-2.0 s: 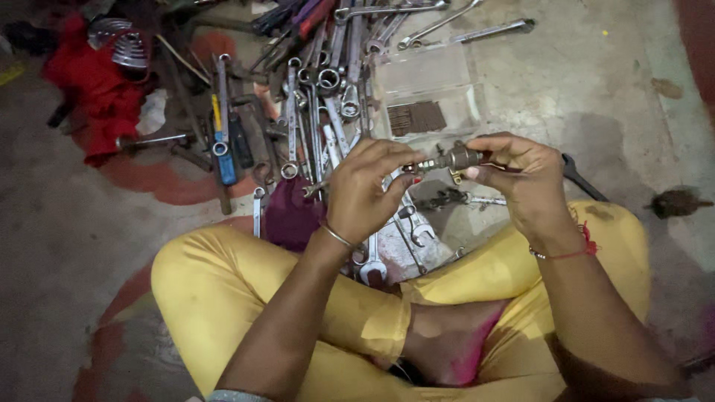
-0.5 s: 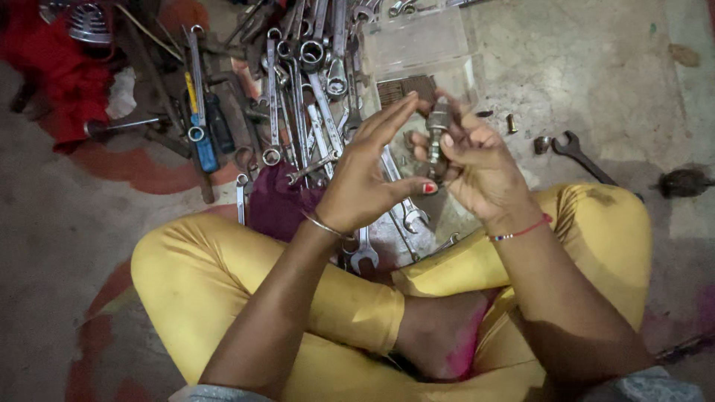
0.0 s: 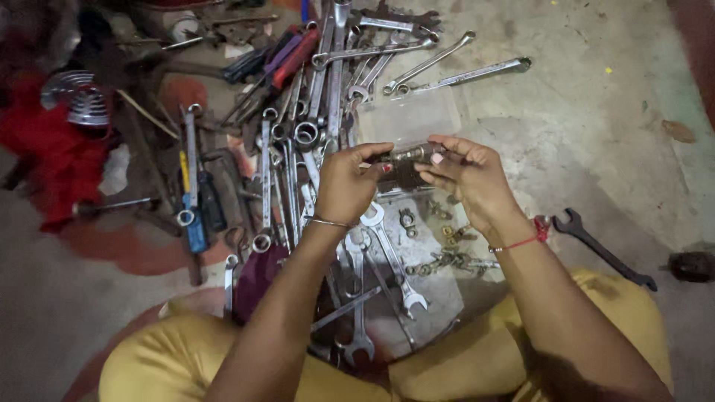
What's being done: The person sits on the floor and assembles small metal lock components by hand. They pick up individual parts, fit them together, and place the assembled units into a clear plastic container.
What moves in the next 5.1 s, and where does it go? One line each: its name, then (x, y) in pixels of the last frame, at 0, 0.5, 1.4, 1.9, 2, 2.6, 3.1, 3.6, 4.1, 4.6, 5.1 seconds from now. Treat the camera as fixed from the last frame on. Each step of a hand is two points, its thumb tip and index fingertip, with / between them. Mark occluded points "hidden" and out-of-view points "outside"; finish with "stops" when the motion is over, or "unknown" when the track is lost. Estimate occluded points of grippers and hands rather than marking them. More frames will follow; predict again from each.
spark plug: (408, 155) (401, 142) (436, 138) (440, 141) (441, 142) (444, 139) (440, 144) (455, 149) (455, 149) (455, 149) (442, 156)
left hand: (387, 167)/(389, 146) (376, 152)/(378, 143) (410, 145)/(407, 139) (412, 148)/(410, 141) (411, 150)/(411, 143) (407, 151)/(414, 146) (408, 158)/(410, 151) (423, 213)/(421, 202) (440, 216)/(441, 211) (450, 174)/(443, 158) (419, 165)/(420, 164)
right hand: (437, 161)/(430, 144) (422, 151)/(421, 139) (497, 133)/(505, 122) (485, 136)/(497, 132) (478, 139)/(492, 136) (467, 166)/(462, 156) (468, 167)/(462, 157) (519, 180)/(515, 163) (508, 186)/(512, 178) (484, 176)/(477, 173) (490, 171)/(484, 168)

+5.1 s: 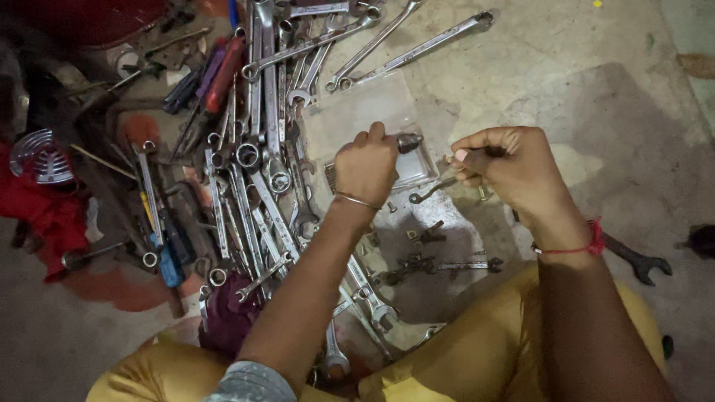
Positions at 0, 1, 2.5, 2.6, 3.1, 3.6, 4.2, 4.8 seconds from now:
spark plug: (403, 143) (334, 149) (357, 164) (354, 164) (339, 163) stops
short brass bolt: hidden hidden hidden hidden hidden (398, 180) (400, 172) (411, 154)
left hand: (386, 155)/(387, 153) (332, 167)/(341, 162) (348, 173)/(352, 164) (349, 172)/(349, 164) (363, 201)/(370, 193) (395, 183)/(394, 169) (396, 182)/(391, 167) (404, 152)/(402, 147)
right hand: (458, 154)/(452, 151) (458, 157)/(448, 153) (438, 168)/(432, 161) (437, 166)/(432, 160) (440, 165)/(435, 155) (407, 174)/(407, 170) (418, 169)/(411, 149) (418, 175)/(413, 150)

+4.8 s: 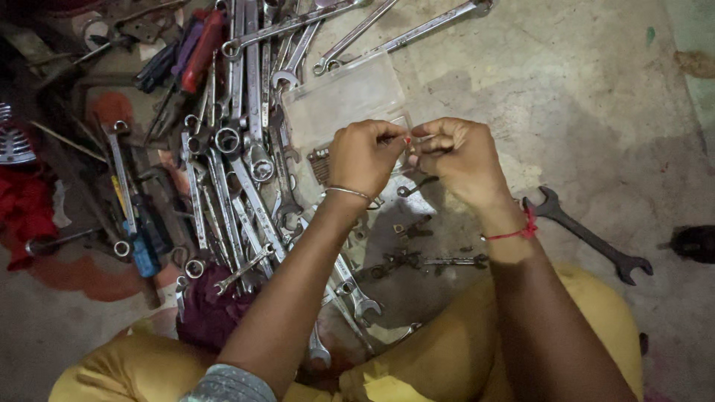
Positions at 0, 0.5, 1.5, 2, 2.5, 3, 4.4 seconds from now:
short brass bolt: (411, 141) (391, 134) stops
brass bolt: (420, 222) (420, 222) (420, 222) (420, 222) (420, 222) (422, 211) (400, 127)
left hand: (404, 138)/(402, 133) (388, 134)/(387, 135) (404, 150)/(387, 135) (412, 209)/(411, 204) (430, 222)/(418, 229) (421, 212)/(409, 214) (334, 151)/(329, 132)
right hand: (417, 162)/(413, 136) (432, 131)/(439, 111) (430, 134)/(434, 121) (448, 133)/(447, 115) (446, 140)/(443, 137) (437, 176)/(429, 169) (412, 132)/(405, 124)

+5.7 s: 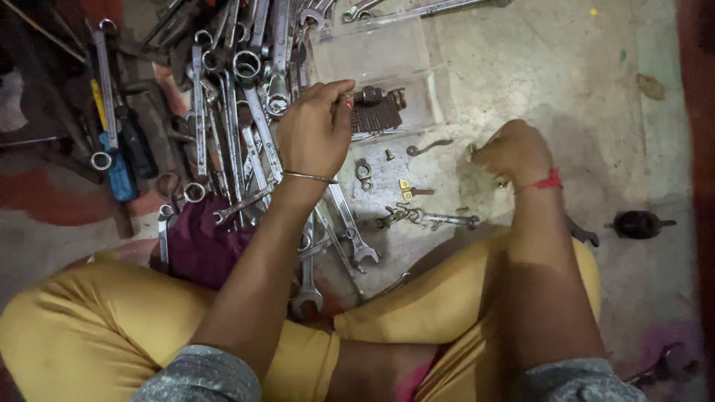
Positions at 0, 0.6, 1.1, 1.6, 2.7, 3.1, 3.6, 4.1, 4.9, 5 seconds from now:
shiny brass bolt: (499, 179) (427, 75) (400, 84) (394, 88) (390, 84) (412, 79) stops
dark rusty bolt: (423, 192) (423, 192) (423, 192) (423, 192) (423, 192) (423, 192) (423, 192) (434, 180) (420, 145) hidden
left hand: (347, 103)/(350, 86) (351, 106)/(355, 90) (357, 103)/(358, 85) (358, 99)/(358, 80) (355, 97)/(357, 79) stops
right hand: (478, 158)/(489, 160) (428, 89)/(431, 74) (414, 93)/(417, 86) (425, 105)/(419, 99) (435, 113)/(412, 88) (433, 112)/(416, 87) (432, 104)/(416, 80) (450, 185)/(442, 177) (421, 153)/(416, 148) (421, 170)/(420, 166)

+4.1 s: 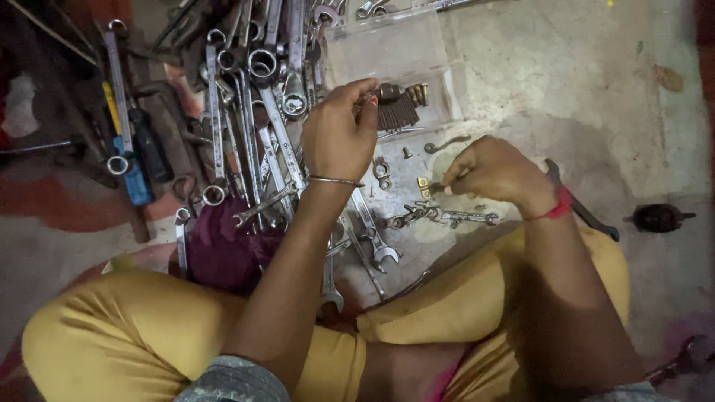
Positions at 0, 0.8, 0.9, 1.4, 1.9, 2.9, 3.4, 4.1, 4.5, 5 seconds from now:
dark rusty bolt: (444, 188) (430, 152) hidden hidden hidden (466, 179) stops
tiny screw: (407, 153) (407, 153) (407, 153) (407, 153) (407, 153) (407, 153) (407, 153) (407, 153) (407, 153) (439, 142)
left hand: (372, 100)/(372, 83) (370, 100)/(369, 82) (370, 99)/(368, 81) (371, 99)/(369, 79) (367, 103)/(364, 84) (381, 109)/(360, 78) (384, 114)/(363, 81) (384, 113)/(363, 81) (384, 107)/(363, 75) (379, 107)/(359, 71)
right hand: (458, 192)/(449, 184) (430, 160)/(425, 154) (429, 176)/(428, 173) (431, 200)/(434, 196) (419, 208)/(413, 208) (467, 92)/(467, 80) (464, 89)/(464, 79) (470, 85)/(490, 53) (468, 135)/(466, 129) (440, 141)/(443, 138)

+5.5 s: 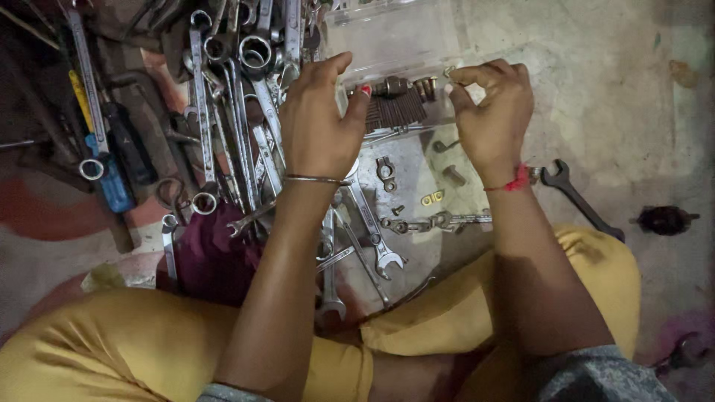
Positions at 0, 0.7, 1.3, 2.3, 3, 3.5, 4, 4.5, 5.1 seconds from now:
left hand: (362, 91)/(344, 55) (355, 95)/(337, 59) (355, 94)/(337, 60) (355, 92)/(337, 60) (354, 92)/(334, 59) (351, 93)/(333, 58) (352, 92)/(334, 60) (354, 94)/(336, 61) (352, 156)/(360, 146)
right hand: (455, 92)/(457, 81) (453, 96)/(451, 83) (452, 92)/(472, 61) (456, 89)/(472, 62) (454, 95)/(445, 82) (453, 95)/(447, 79) (454, 94)/(448, 82) (471, 92)/(482, 71) (417, 217)/(404, 199)

